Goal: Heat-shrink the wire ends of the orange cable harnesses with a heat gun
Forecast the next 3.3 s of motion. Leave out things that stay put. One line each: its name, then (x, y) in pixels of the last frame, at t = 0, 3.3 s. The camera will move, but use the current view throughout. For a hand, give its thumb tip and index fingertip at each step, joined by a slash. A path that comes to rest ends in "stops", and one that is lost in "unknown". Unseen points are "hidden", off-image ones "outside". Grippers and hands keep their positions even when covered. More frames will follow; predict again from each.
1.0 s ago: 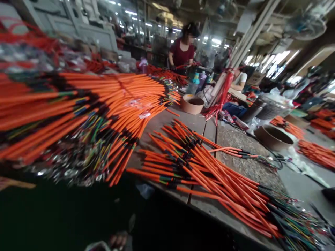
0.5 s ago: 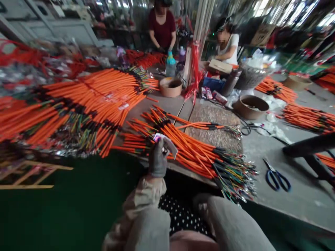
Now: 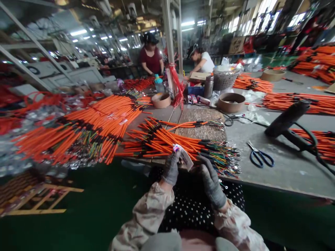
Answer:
silver and purple glue tube: (183, 156) (251, 156)
right hand: (196, 167)/(192, 160) (252, 155)/(254, 154)

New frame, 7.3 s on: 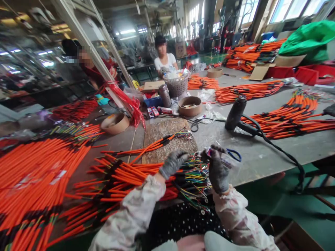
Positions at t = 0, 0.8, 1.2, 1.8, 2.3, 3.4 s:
silver and purple glue tube: (224, 158) (167, 137) (153, 149) (163, 146) (158, 183) (157, 164)
orange cable harness: (154, 146) (137, 152) (140, 151) (145, 149) (129, 157) (120, 182)
left hand: (187, 153)/(188, 153) (159, 139)/(160, 142) unknown
right hand: (211, 152)/(210, 148) (158, 140)/(157, 145) (155, 147)/(158, 150) (159, 147)/(162, 155) (158, 171)/(148, 168) (143, 170)/(147, 172)

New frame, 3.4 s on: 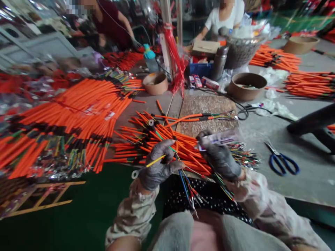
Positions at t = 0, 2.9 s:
orange cable harness: (173, 142) (191, 149)
left hand: (182, 163)/(174, 142) (213, 184)/(219, 178)
right hand: (202, 140)/(200, 143) (198, 147)/(208, 148)

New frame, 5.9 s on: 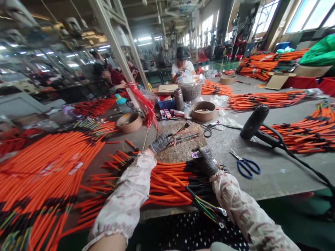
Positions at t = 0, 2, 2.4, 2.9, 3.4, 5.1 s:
silver and purple glue tube: hidden (158, 169) (160, 172) (151, 195) (159, 187) (195, 171)
orange cable harness: (152, 149) (128, 169) (128, 170) (139, 165) (145, 163) (164, 171)
left hand: (177, 135)/(173, 142) (139, 191)/(130, 154) (140, 190)/(130, 155) unknown

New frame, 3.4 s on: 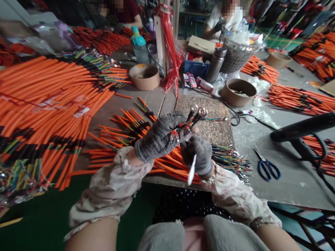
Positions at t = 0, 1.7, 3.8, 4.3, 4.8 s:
silver and purple glue tube: (192, 168) (237, 164) (231, 171) (235, 182) (242, 164)
orange cable harness: (179, 136) (184, 147) hidden hidden hidden
orange cable harness: (205, 119) (205, 119) hidden hidden (227, 194)
left hand: (188, 128)/(188, 123) (191, 148)/(192, 146) unknown
right hand: (181, 141)/(187, 149) (237, 163)/(225, 164) (231, 168)/(230, 162) (232, 192)/(222, 182) (228, 168)/(213, 165)

